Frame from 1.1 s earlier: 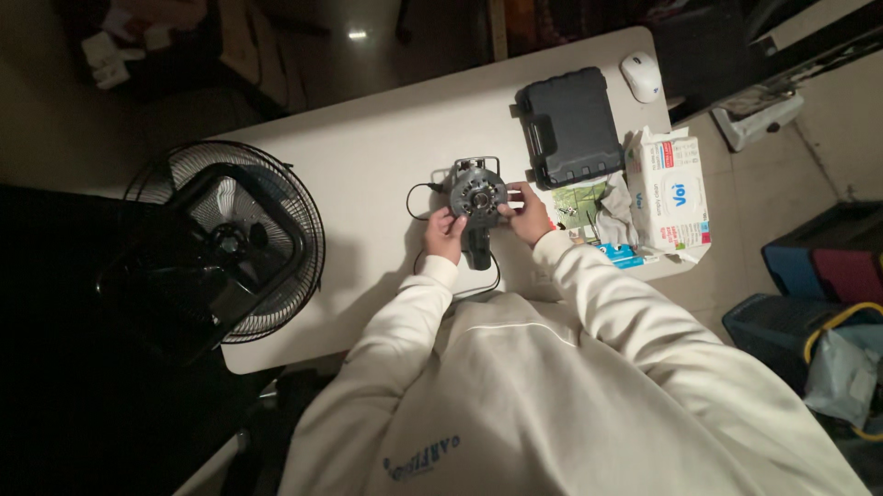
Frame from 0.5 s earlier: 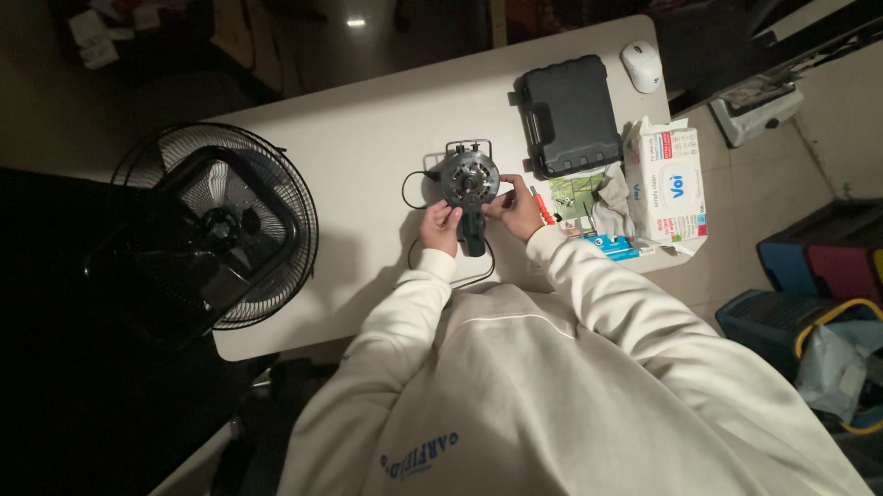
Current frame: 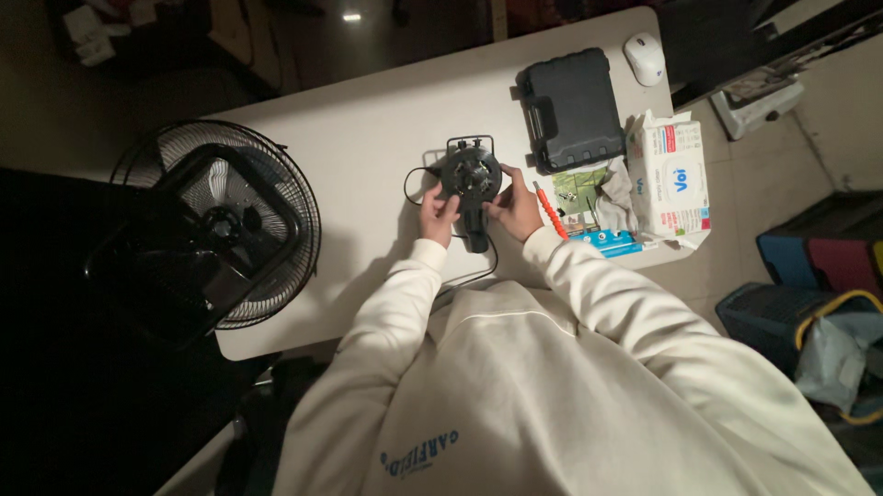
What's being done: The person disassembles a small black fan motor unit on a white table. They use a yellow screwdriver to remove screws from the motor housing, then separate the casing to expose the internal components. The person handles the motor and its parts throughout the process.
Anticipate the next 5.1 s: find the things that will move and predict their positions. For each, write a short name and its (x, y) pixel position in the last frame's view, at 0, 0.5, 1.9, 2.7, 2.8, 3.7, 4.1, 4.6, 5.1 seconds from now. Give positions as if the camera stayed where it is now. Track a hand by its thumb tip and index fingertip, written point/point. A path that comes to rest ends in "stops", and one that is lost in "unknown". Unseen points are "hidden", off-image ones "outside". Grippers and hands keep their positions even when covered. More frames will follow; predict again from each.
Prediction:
black fan motor unit with cord: (470, 186) (471, 187) (470, 181) (470, 178) (472, 189) (467, 229) (496, 243) (521, 248) (547, 251)
black round motor cover with handle: (472, 175) (473, 176) (471, 170) (472, 166) (477, 180) (602, 215) (582, 289) (563, 310) (565, 319)
left hand: (456, 199)/(442, 184) (456, 201)/(442, 187) (461, 202)/(441, 179) (484, 229)/(465, 204) (482, 242)/(465, 215) (464, 295)/(457, 270) (488, 324)/(486, 299) (506, 320)/(477, 287) (542, 362)/(510, 298)
right hand: (486, 207)/(503, 166) (491, 206)/(503, 169) (492, 193)/(500, 152) (479, 215)/(486, 158) (475, 216)/(489, 153) (599, 171)/(596, 167) (535, 227)/(515, 200) (524, 237)/(498, 215) (538, 237)/(514, 217)

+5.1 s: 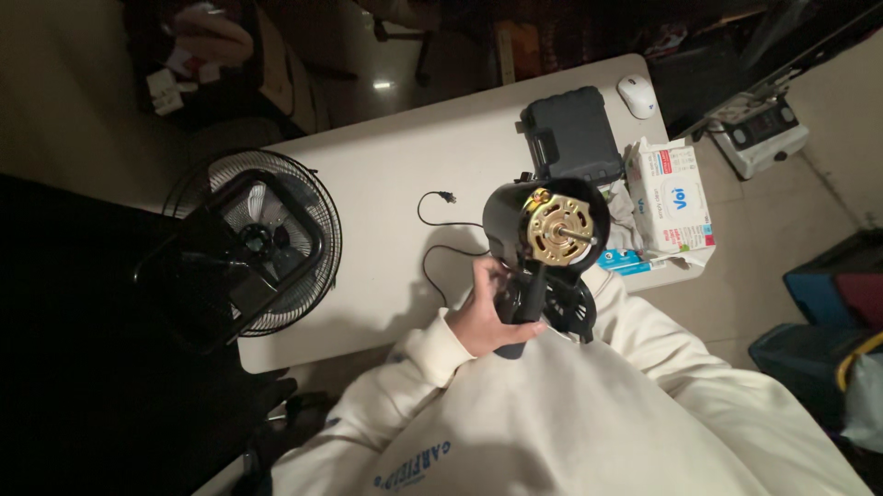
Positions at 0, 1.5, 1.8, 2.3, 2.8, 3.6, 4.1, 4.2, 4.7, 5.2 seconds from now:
black fan motor unit with cord: (545, 229) (499, 208) (460, 191) (477, 211) (489, 214) (500, 216) (504, 214) (506, 213) (518, 205) (535, 202)
black round motor cover with handle: (566, 302) (588, 260) (589, 263) (521, 218) (534, 229) (549, 239) (547, 244) (548, 239) (538, 219) (554, 211)
left hand: (540, 327)/(509, 268) (501, 293)/(461, 239) (475, 272)/(425, 227) (484, 297)/(454, 220) (491, 301)/(464, 223) (496, 309)/(470, 231) (500, 310)/(472, 233) (502, 309)/(469, 229) (510, 300)/(469, 217) (509, 269)/(490, 221)
right hand: (538, 222)/(515, 206) (616, 161)/(561, 186) (617, 227)/(591, 189) (521, 179)/(509, 145) (534, 191)/(530, 151) (557, 205)/(572, 166) (556, 193)/(586, 162) (607, 184)/(596, 149) (586, 233)/(550, 162) (575, 231)/(553, 187)

